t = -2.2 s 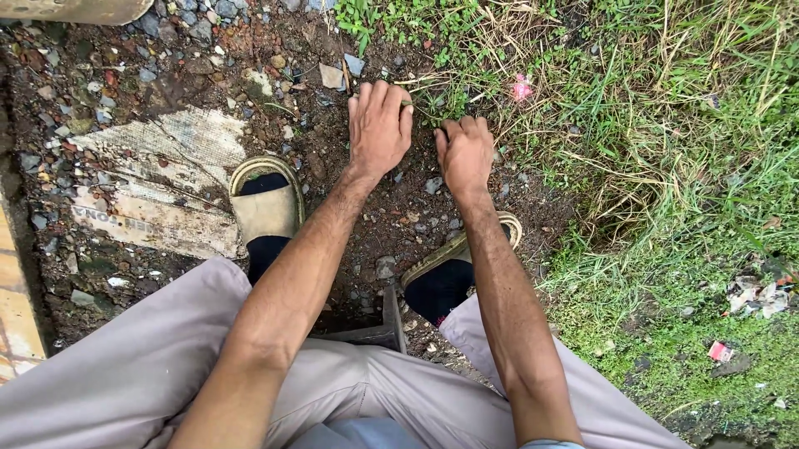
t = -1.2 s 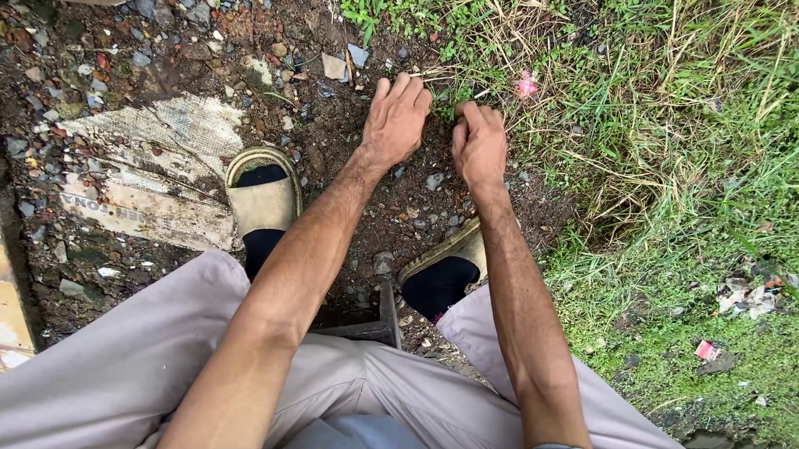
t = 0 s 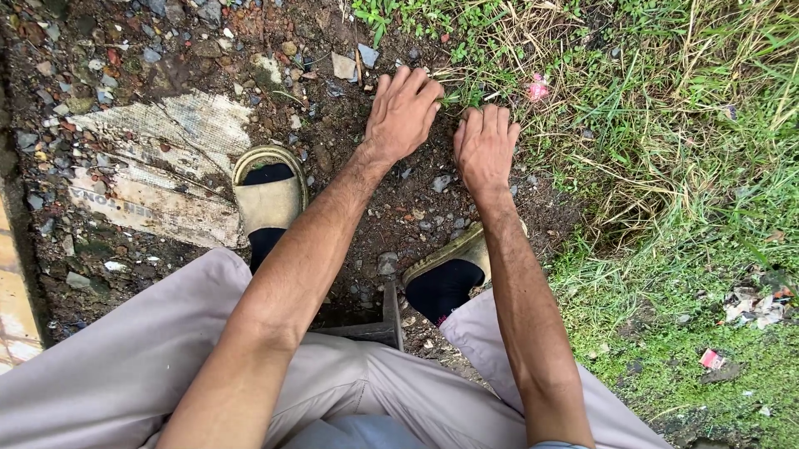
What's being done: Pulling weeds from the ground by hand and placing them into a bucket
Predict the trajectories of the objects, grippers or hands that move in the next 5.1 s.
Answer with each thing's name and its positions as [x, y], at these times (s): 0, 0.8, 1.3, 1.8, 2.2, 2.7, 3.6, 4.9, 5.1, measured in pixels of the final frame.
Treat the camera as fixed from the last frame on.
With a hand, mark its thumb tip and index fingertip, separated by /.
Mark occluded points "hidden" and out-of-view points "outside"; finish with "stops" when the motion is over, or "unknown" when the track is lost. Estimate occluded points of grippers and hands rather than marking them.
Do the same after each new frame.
bunch of green weeds and dry stalks: [442, 97] [453, 95] [419, 94] [428, 101] [437, 99] [431, 93] [360, 69] [371, 76] [371, 77]
left hand: [435, 101]/[435, 95] [446, 101]/[436, 99] [415, 100]/[415, 88] [422, 118]/[421, 112] [428, 120]/[429, 109] [415, 112]/[418, 110] [360, 73]/[354, 67] [367, 82]/[368, 78] [369, 84]/[369, 78]
right hand: [463, 122]/[472, 120] [487, 122]/[490, 120] [456, 117]/[445, 104] [449, 118]/[451, 102] [449, 111]/[458, 111] [490, 91]/[487, 92] [433, 79]/[430, 97] [443, 84]/[437, 77] [438, 86]/[445, 89]

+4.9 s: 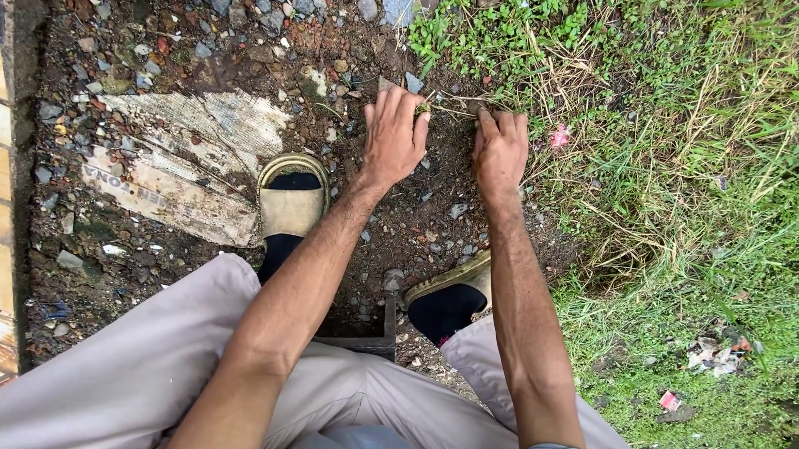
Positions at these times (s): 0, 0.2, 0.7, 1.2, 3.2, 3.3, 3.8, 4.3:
bunch of green weeds and dry stalks: [426, 106] [426, 108] [428, 108] [436, 103] hidden hidden outside outside
right hand: [486, 122]/[481, 114] [481, 123]/[485, 126] [479, 130]/[479, 135] [516, 104]/[504, 92] unknown

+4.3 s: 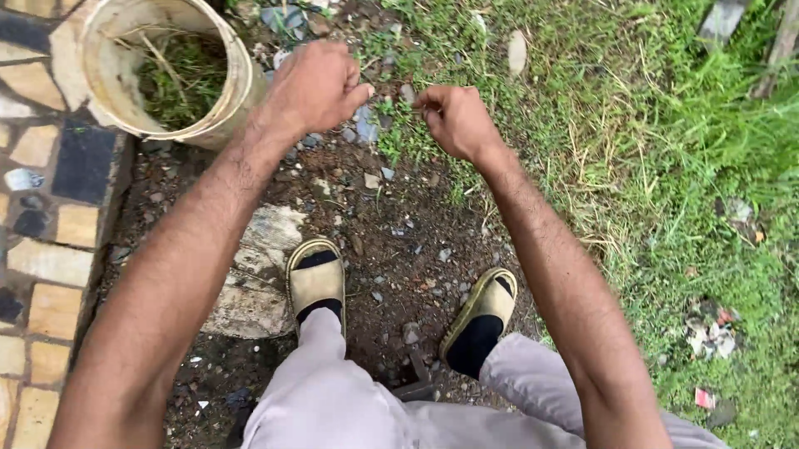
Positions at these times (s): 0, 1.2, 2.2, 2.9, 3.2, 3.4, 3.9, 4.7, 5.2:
left hand: [366, 93]/[343, 104] [441, 192]/[442, 181] [446, 201]/[447, 185] [448, 194]/[441, 195] [445, 184]/[438, 186] [445, 183]/[437, 184] [445, 191]/[438, 190] [445, 192]/[440, 193] [443, 186]/[439, 186]
right hand: [429, 114]/[410, 111] [458, 197]/[455, 197] [479, 195]/[476, 200] [494, 199]/[489, 198] [482, 195]/[475, 191] [462, 196]/[467, 195] [472, 197]/[472, 200] [467, 191]/[466, 187] [465, 197]/[467, 199]

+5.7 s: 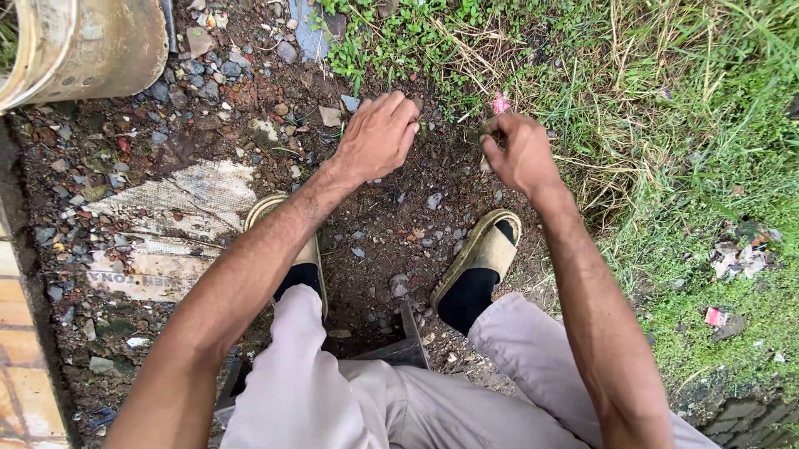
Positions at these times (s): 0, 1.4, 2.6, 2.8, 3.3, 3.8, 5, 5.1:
left hand: [415, 125]/[413, 123] outside [361, 149]/[368, 145] [364, 141]/[367, 138] [339, 112]/[339, 110] [335, 136]/[329, 134] [297, 123]/[293, 124] [278, 106]/[273, 104]
right hand: [481, 143]/[482, 143] outside [420, 173]/[411, 170] [400, 156]/[394, 148] [376, 132]/[370, 122] [367, 125]/[364, 121] [350, 140]/[347, 145] [347, 136]/[340, 144]

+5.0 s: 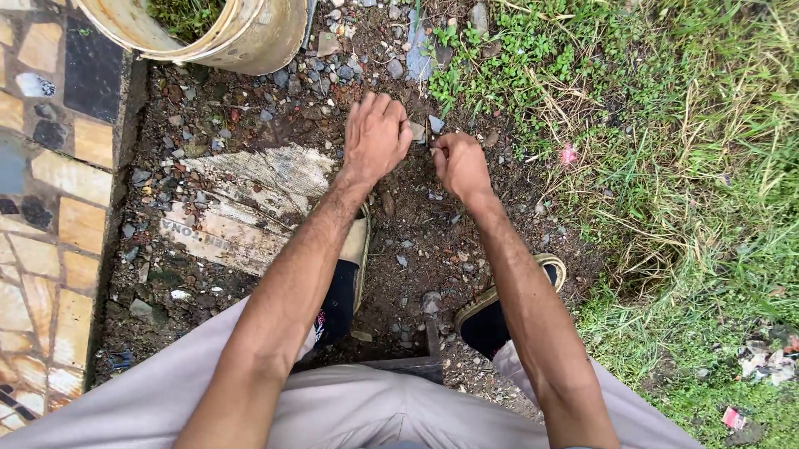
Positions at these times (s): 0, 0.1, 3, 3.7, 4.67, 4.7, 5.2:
left hand: [402, 122]/[399, 122] [398, 102]/[392, 100] unknown
right hand: [438, 148]/[433, 152] [441, 144]/[434, 149] outside [699, 301]/[684, 290] [598, 252]/[599, 250] [600, 253]/[601, 251] [597, 246]/[595, 238]

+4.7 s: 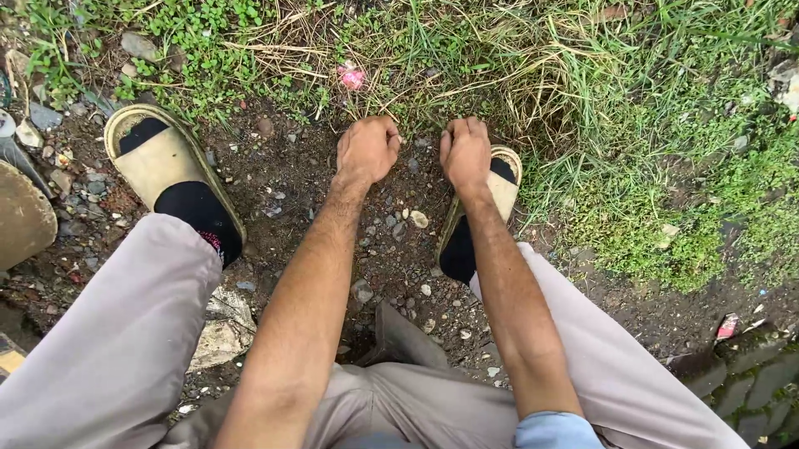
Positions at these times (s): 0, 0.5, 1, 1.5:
left hand: [395, 141]/[397, 143] [390, 158]/[399, 144] [378, 146]/[379, 131] [375, 145]/[372, 140]
right hand: [444, 135]/[447, 132] [430, 133]/[419, 128] [402, 134]/[410, 127] [407, 127]/[411, 128]

